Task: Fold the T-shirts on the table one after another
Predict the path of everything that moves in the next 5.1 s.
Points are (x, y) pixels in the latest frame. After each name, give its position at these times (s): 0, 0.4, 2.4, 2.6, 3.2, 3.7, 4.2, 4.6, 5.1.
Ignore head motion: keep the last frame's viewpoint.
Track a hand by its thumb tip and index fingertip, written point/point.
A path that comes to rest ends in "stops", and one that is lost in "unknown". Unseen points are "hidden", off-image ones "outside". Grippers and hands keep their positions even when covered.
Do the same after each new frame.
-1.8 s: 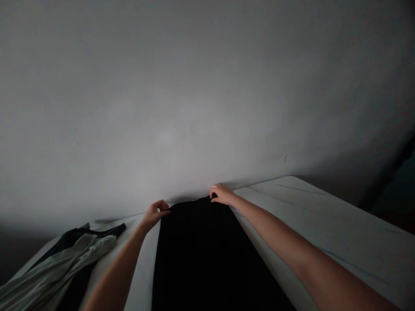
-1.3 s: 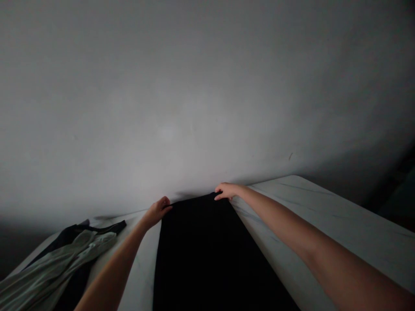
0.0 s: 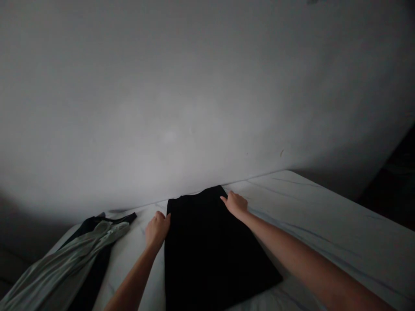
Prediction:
black skirt: (209, 244) (208, 243) outside outside outside outside outside outside outside
left hand: (169, 214)/(164, 219) (169, 219)/(164, 223) outside outside outside outside/(184, 284) (221, 290)/(219, 257) (182, 255)/(179, 237) (170, 246)/(165, 245)
right hand: (223, 197)/(229, 197) (229, 202)/(231, 201) outside outside outside (270, 310)/(254, 267) (236, 308)/(218, 268) (232, 251)/(221, 232) (236, 221)/(237, 218)

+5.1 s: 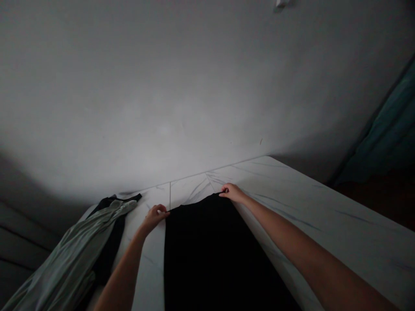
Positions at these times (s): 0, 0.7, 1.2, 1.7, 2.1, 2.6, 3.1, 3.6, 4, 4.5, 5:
left hand: (169, 212)/(166, 213) (171, 212)/(166, 214) (171, 211)/(167, 212) (175, 214)/(177, 206) (206, 247)/(205, 223) (192, 219)/(195, 207) (216, 271)/(213, 247) outside/(188, 304) outside/(229, 280) outside/(194, 300) (203, 286)/(203, 254)
right hand: (219, 195)/(220, 194) (217, 196)/(222, 197) (218, 196)/(221, 195) (209, 210)/(206, 203) (207, 261)/(194, 238) (207, 213)/(202, 202) (215, 255)/(217, 230) (258, 292)/(262, 252) (231, 301)/(221, 266) (263, 298)/(266, 258) (243, 279)/(235, 245)

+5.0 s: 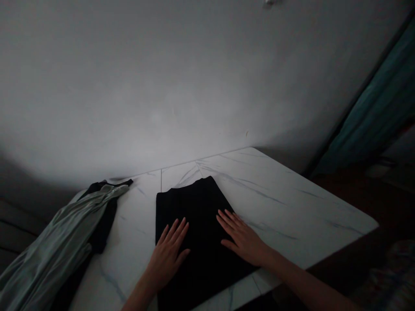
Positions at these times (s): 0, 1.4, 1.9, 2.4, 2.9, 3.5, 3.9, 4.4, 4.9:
black skirt: (198, 238) (194, 226) (195, 222) (197, 216) (231, 138) (299, 164) (265, 174) (251, 174) (252, 170)
left hand: (188, 248)/(189, 223) (169, 187)/(170, 186) (166, 198)/(161, 198) (168, 183)/(164, 184) (200, 118)/(192, 119) (252, 136)/(244, 139) (234, 158)/(230, 159) (222, 154)/(221, 154) (222, 152)/(219, 150)
right hand: (221, 241)/(216, 216) (206, 177)/(205, 172) (206, 184)/(206, 181) (206, 171)/(208, 169) (261, 112)/(260, 113) (292, 121)/(289, 123) (259, 150)/(262, 151) (249, 146)/(249, 145) (255, 146)/(256, 144)

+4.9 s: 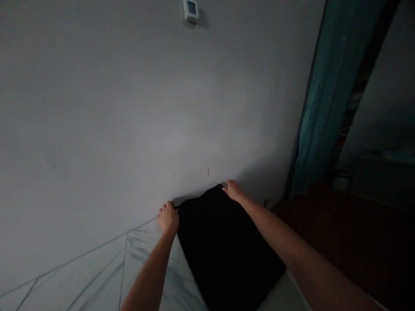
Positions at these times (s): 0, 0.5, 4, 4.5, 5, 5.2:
left hand: (177, 209)/(173, 205) (237, 249)/(228, 229) unknown
right hand: (225, 188)/(226, 184) (233, 229)/(231, 215) unknown

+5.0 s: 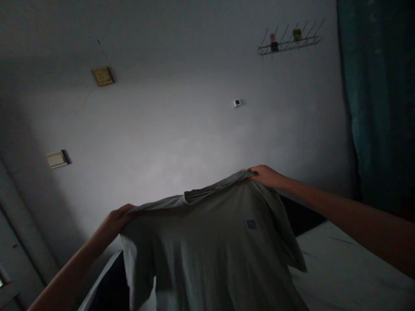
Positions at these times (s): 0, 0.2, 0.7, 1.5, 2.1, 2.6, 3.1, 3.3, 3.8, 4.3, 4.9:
gray-green T-shirt: (211, 259) (214, 259) (212, 252) (203, 246) (191, 255) (199, 268) (195, 276) (195, 273) (193, 266) (186, 234) (180, 205)
left hand: (138, 213)/(139, 214) (141, 218)/(147, 217) (162, 233)/(165, 231) unknown
right hand: (245, 177)/(245, 180) (238, 175)/(239, 179) (228, 175)/(228, 176) (233, 182)/(233, 182) (225, 173)/(223, 174) (225, 184)/(225, 185) (233, 194)/(233, 194) (237, 195)/(235, 195) (232, 187)/(231, 189) (212, 135)/(210, 136) (206, 90)/(213, 93)

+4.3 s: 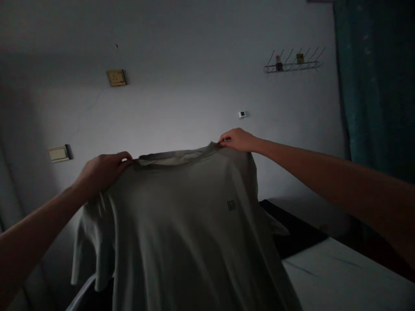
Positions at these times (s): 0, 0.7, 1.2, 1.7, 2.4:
gray-green T-shirt: (188, 242) (184, 210) (184, 212) (178, 218) (183, 228)
left hand: (132, 162)/(130, 163) (108, 113)/(96, 121) (92, 97)/(82, 113) unknown
right hand: (220, 142)/(218, 143) (219, 99)/(225, 102) (238, 93)/(240, 95) (236, 107)/(236, 113) (215, 170)/(215, 172)

